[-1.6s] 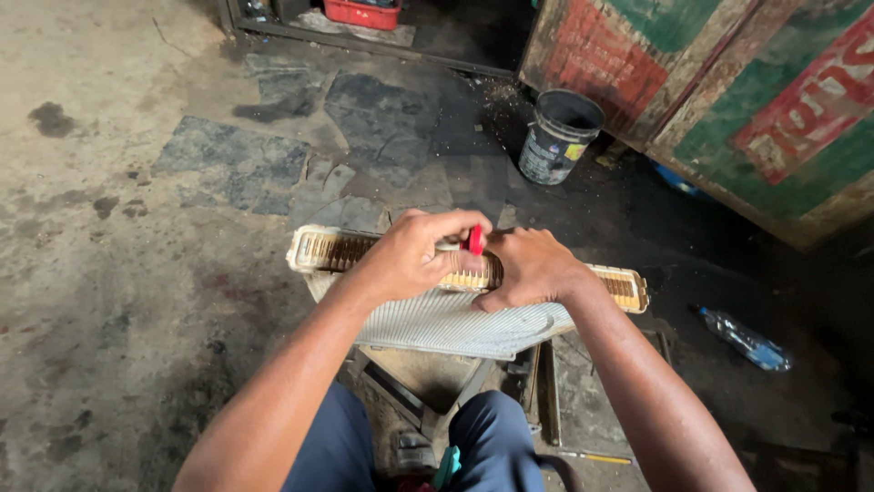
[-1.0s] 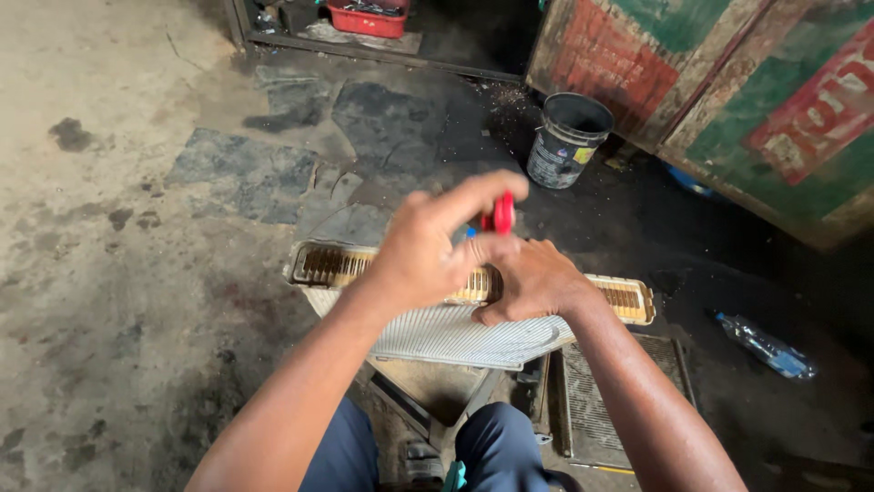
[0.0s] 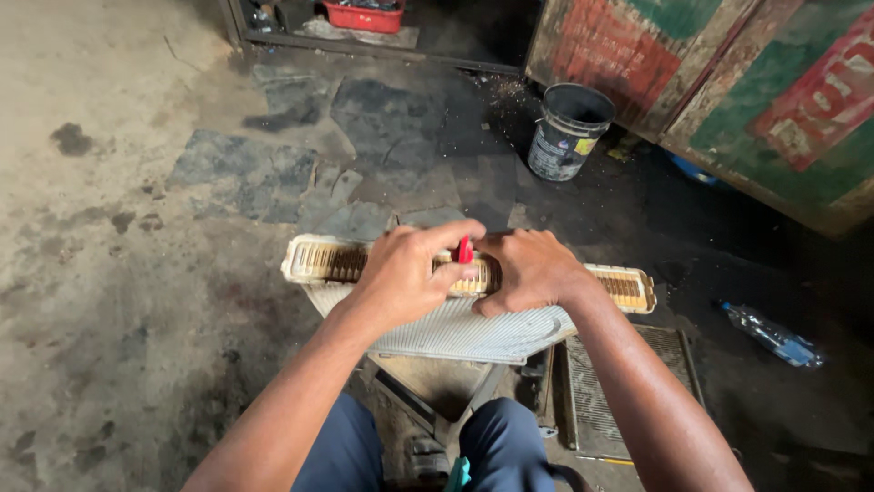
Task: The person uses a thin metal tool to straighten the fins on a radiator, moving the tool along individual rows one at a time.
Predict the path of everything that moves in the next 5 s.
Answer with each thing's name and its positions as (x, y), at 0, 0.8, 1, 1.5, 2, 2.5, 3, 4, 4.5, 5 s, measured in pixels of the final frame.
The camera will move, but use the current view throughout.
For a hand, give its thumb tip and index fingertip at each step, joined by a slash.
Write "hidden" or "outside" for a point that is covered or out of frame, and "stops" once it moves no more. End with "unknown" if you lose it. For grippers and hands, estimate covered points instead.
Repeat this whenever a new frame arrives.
thin metal rod with red ring handle: (466, 251) (477, 235) (464, 247) (483, 214) (468, 245) (525, 157) (510, 17) hidden hidden outside
left hand: (472, 272)/(479, 233) (489, 258)/(493, 212) (472, 270)/(473, 229) (500, 238)/(496, 181) (474, 268)/(481, 233) (549, 171)/(542, 127) (543, 52)/(543, 23) outside/(491, 13) outside/(498, 4) outside/(510, 2)

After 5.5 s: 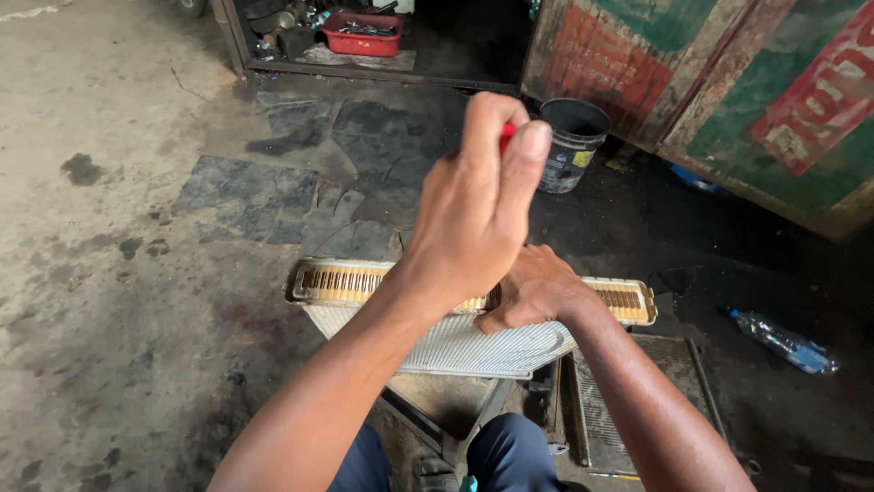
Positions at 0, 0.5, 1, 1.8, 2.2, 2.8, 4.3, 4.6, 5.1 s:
thin metal rod with red ring handle: (507, 135) (492, 213) (461, 277) (466, 272) (489, 235) (476, 262) (515, 256) (524, 228) (469, 281)
radiator core with silver fins: (464, 327) (466, 335) (464, 325) (466, 326) (465, 326) (470, 339) (464, 337) (459, 339) (462, 344)
left hand: (531, 130)/(523, 138) (510, 211)/(503, 205) (479, 299)/(472, 263) (478, 296)/(475, 257) (504, 270)/(495, 217) (495, 288)/(485, 242) (387, 234)/(360, 259) (425, 254)/(398, 262) (429, 265)/(397, 279)
right hand: (487, 332)/(483, 282) (487, 330)/(485, 282) (489, 330)/(477, 277) (488, 330)/(481, 276) (487, 331)/(487, 295) (491, 333)/(493, 286) (478, 268)/(487, 216) (487, 246)/(505, 212) (451, 295)/(454, 265)

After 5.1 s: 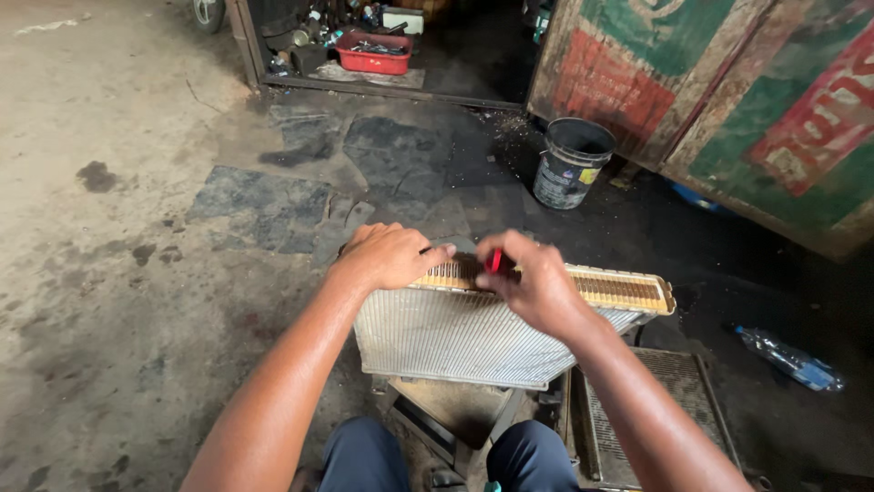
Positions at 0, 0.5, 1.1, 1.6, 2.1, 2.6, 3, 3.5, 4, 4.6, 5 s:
thin metal rod with red ring handle: (496, 261) (566, 206) (542, 200) (507, 257) (587, 186) (518, 252) (558, 177) (507, 256) (588, 177) (497, 263) (600, 138)
right hand: (478, 275)/(482, 246) (538, 223)/(561, 164) (522, 220)/(520, 181) (492, 269)/(492, 232) (544, 201)/(557, 161) (502, 263)/(510, 235) (540, 200)/(550, 156) (493, 271)/(495, 238) (554, 184)/(576, 146) (483, 275)/(487, 244) (599, 151)/(619, 90)

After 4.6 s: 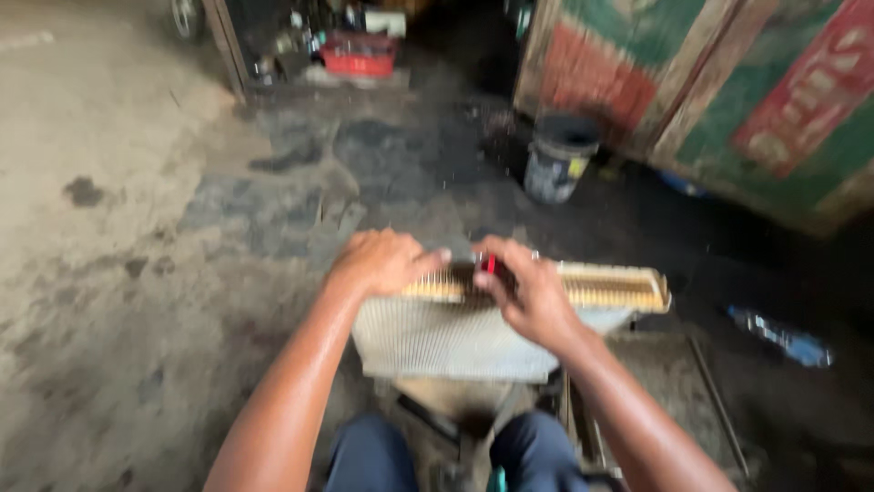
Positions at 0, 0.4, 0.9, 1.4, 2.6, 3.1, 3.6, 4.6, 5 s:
thin metal rod with red ring handle: (489, 265) (580, 141) (592, 11) (577, 16) (483, 142) (491, 265) (533, 163) (533, 166) (501, 224)
right hand: (476, 278)/(478, 248) (579, 154)/(595, 94) (584, 35)/outside (569, 48)/outside (477, 157)/(472, 108) (481, 284)/(480, 252) (516, 187)/(528, 137) (515, 181)/(521, 131) (483, 240)/(490, 202)

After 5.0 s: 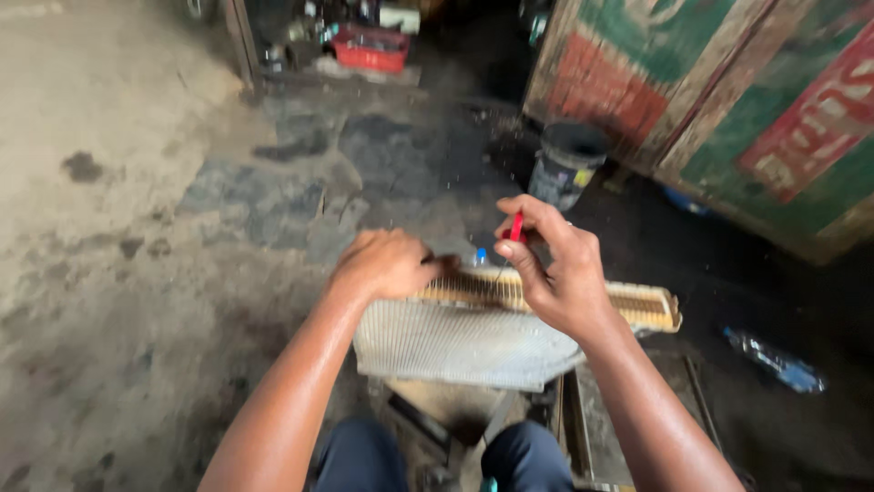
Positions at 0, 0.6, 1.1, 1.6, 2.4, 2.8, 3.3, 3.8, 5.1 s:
thin metal rod with red ring handle: (516, 228) (509, 267) (516, 212) (502, 277) (493, 261) (511, 267) (548, 186) (499, 271) (510, 276)
right hand: (496, 243)/(506, 205) (493, 270)/(497, 232) (496, 225)/(502, 192) (491, 278)/(496, 243) (482, 271)/(484, 239) (497, 271)/(505, 235) (515, 208)/(528, 172) (493, 286)/(495, 254) (498, 282)/(500, 247)

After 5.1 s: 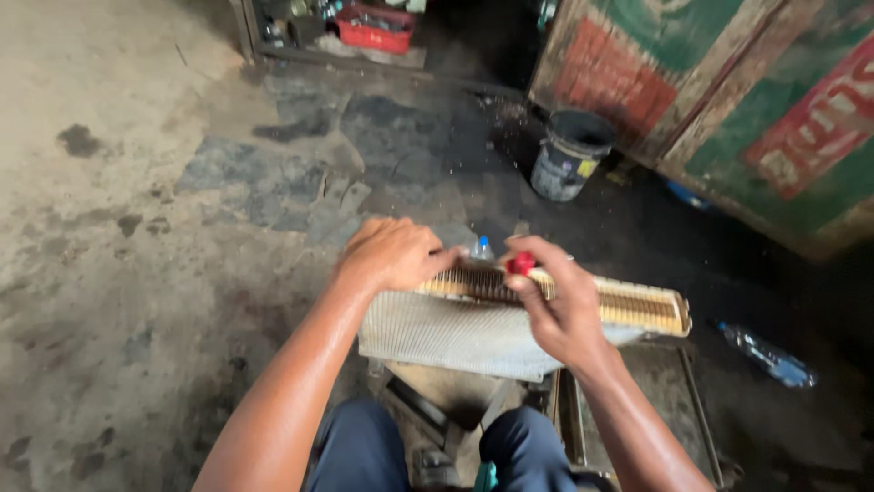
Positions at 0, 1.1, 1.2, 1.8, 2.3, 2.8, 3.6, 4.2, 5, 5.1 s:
thin metal rod with red ring handle: (520, 264) (703, 8) (703, 4) (692, 1) (682, 5) (552, 151) (513, 252) (506, 223) (581, 168) (585, 163)
left hand: (464, 251)/(431, 258) (468, 252)/(428, 265) (468, 251)/(428, 265) (468, 252)/(422, 273) (468, 252)/(422, 272) (465, 255)/(430, 262) stops
right hand: (508, 270)/(511, 235) (737, 13)/outside (727, 21)/outside (711, 31)/outside (685, 46)/outside (539, 163)/(541, 134) (501, 261)/(502, 224) (501, 226)/(500, 189) (564, 177)/(586, 129) (564, 185)/(585, 138)

